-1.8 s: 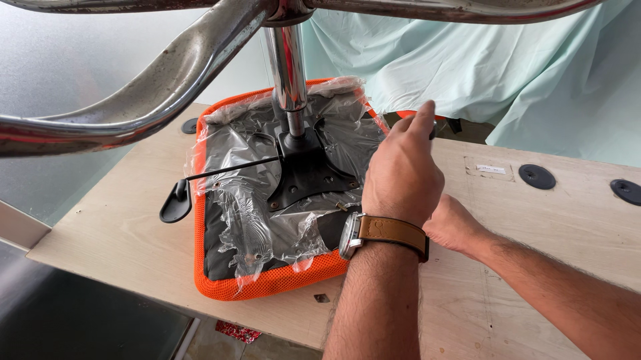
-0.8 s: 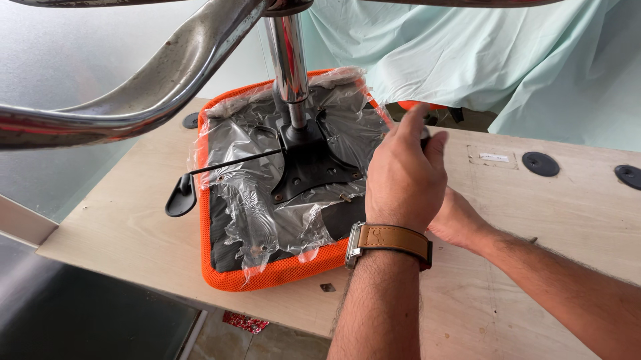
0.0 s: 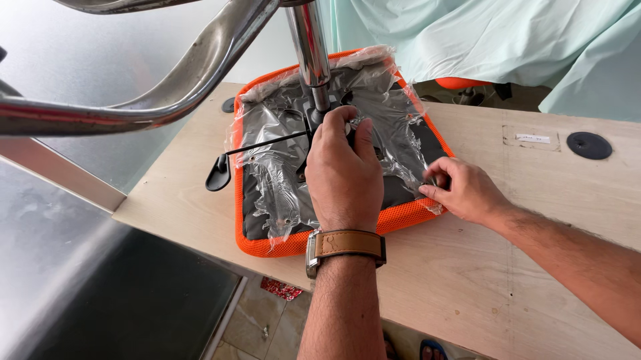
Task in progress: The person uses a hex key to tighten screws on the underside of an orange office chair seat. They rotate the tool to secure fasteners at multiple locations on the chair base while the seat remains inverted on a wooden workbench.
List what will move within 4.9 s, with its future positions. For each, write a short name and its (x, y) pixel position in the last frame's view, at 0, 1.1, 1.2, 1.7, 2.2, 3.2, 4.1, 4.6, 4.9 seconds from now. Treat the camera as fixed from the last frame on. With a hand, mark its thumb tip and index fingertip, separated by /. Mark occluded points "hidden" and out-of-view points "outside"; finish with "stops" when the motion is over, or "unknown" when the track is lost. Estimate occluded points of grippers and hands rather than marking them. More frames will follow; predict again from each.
black-handled driver tool with silver cap: (354, 130) (369, 130) (358, 115) (339, 113) (337, 107) (373, 72) (391, 67) (401, 65) (401, 72)
small metal screw: hidden hidden hidden (396, 147) (384, 152) hidden hidden hidden hidden
left hand: (363, 119)/(350, 115) (377, 131)/(364, 105) (366, 117)/(352, 91) (350, 115)/(337, 91) (346, 108)/(329, 84) (378, 72)/(364, 41) (389, 78)/(382, 40) (400, 80)/(391, 26) (409, 76)/(399, 47)
right hand: (423, 190)/(429, 186) (388, 193)/(393, 184) (386, 195)/(390, 184) (395, 152)/(396, 143) (387, 157)/(386, 150) (390, 156)/(395, 148) (389, 157)/(397, 150) (391, 159)/(398, 160) (389, 162)/(398, 161)

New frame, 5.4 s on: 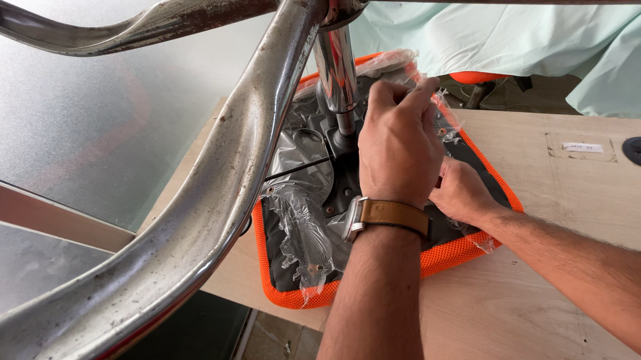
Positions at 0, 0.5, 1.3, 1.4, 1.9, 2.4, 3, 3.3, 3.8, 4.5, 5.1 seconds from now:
black-handled driver tool with silver cap: hidden hidden hidden (436, 104) (423, 96) (431, 96) (424, 106) (426, 107) (428, 109) (410, 114) (426, 98)
left hand: (428, 114)/(430, 82) (434, 99)/(423, 64) (441, 104)/(431, 58) (450, 101)/(432, 66) (434, 103)/(413, 73) (445, 103)/(424, 80) (438, 104)/(420, 79) (429, 101)/(413, 66) (442, 103)/(421, 69) (438, 114)/(394, 102) (436, 103)/(418, 76)
right hand: (419, 189)/(425, 177) (416, 187)/(423, 180) (419, 189)/(433, 189) (418, 188)/(429, 185) (415, 190)/(424, 184) (416, 188)/(424, 188) (412, 191)/(419, 183) (415, 186)/(424, 179) (411, 189)/(422, 186) (414, 189)/(412, 184) (412, 190)/(417, 184)

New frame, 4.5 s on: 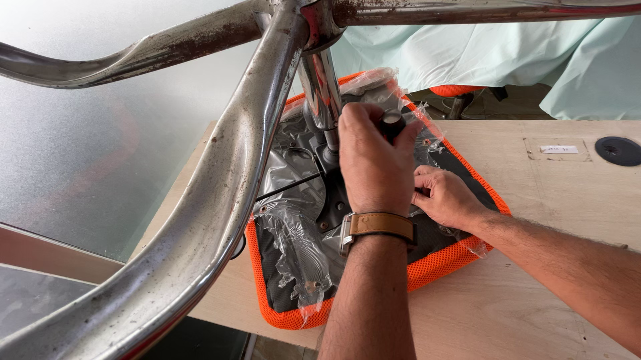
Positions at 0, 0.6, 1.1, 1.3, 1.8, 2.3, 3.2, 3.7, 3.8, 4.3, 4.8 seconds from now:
black-handled driver tool with silver cap: (392, 126) (405, 110) (420, 113) (424, 113) (399, 115) (392, 123) (401, 120) (406, 118) (405, 122) (405, 119) (399, 136)
left hand: (418, 124)/(376, 115) (415, 114)/(396, 90) (425, 116)/(415, 93) (429, 117)/(422, 81) (415, 102)/(393, 124) (407, 111)/(383, 88) (413, 121)/(386, 76) (413, 122)/(380, 81) (416, 127)/(385, 87) (423, 118)/(395, 119) (417, 121)/(391, 127)
right hand: (403, 197)/(401, 193) (401, 198)/(405, 193) (404, 195)/(414, 196) (403, 194)/(411, 194) (407, 197)/(412, 190) (400, 199)/(403, 192) (404, 201)/(418, 198) (405, 197)/(416, 191) (406, 195)/(415, 187) (406, 196)/(414, 188) (404, 197)/(411, 190)

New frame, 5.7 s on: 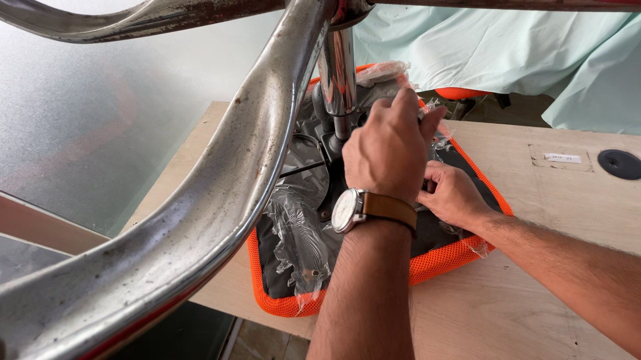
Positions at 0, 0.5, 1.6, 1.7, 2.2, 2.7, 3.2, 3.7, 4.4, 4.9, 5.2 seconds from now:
black-handled driver tool with silver cap: (420, 118) (436, 111) (423, 109) (429, 107) (442, 109) (456, 112) hidden hidden hidden (424, 104) (401, 111)
left hand: (436, 119)/(410, 110) (455, 98)/(428, 109) (440, 108)/(413, 121) (443, 102)/(421, 99) (464, 110)/(438, 86) (471, 108)/(451, 95) (454, 103)/(428, 111) (454, 102)/(422, 115) (430, 107)/(419, 95) (451, 104)/(427, 94) (428, 103)/(401, 100)

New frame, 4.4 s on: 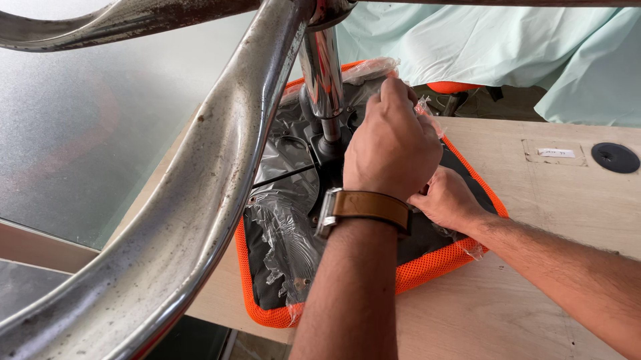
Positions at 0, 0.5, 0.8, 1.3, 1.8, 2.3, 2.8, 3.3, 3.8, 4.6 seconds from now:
black-handled driver tool with silver cap: hidden (410, 108) (387, 117) (373, 149) (390, 139) (410, 118) (411, 108) (419, 111) (411, 111) (399, 111)
left hand: (418, 110)/(406, 97) (438, 107)/(413, 98) (414, 107)/(386, 104) (391, 144)/(367, 125) (404, 131)/(384, 114) (428, 113)/(406, 96) (429, 105)/(406, 86) (443, 107)/(410, 103) (417, 101)/(403, 51) (415, 107)/(396, 78)
right hand: (404, 196)/(416, 193) (403, 190)/(412, 187) (405, 189)/(405, 181) (405, 185)/(404, 173) (404, 193)/(405, 184) (404, 189)/(409, 186) (401, 189)/(409, 189) (401, 191)/(412, 188) (406, 189)/(407, 182) (401, 191)/(404, 185)

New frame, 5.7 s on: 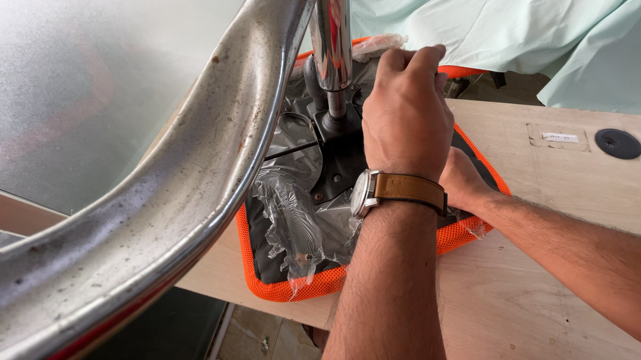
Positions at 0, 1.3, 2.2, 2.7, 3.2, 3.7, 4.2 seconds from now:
black-handled driver tool with silver cap: hidden (438, 73) (418, 57) (418, 48) (439, 63) (429, 54) (419, 53)
left hand: (441, 71)/(435, 49) (452, 81)/(427, 48) (453, 71)/(441, 39) (469, 58)/(423, 28) (444, 75)/(436, 29) (451, 79)/(447, 45) (433, 71)/(434, 48)
right hand: (409, 177)/(421, 170) (405, 175)/(417, 169) (410, 179)/(414, 170) (402, 172)/(408, 161) (414, 164)/(425, 167) (410, 164)/(424, 167) (409, 159)/(426, 165)

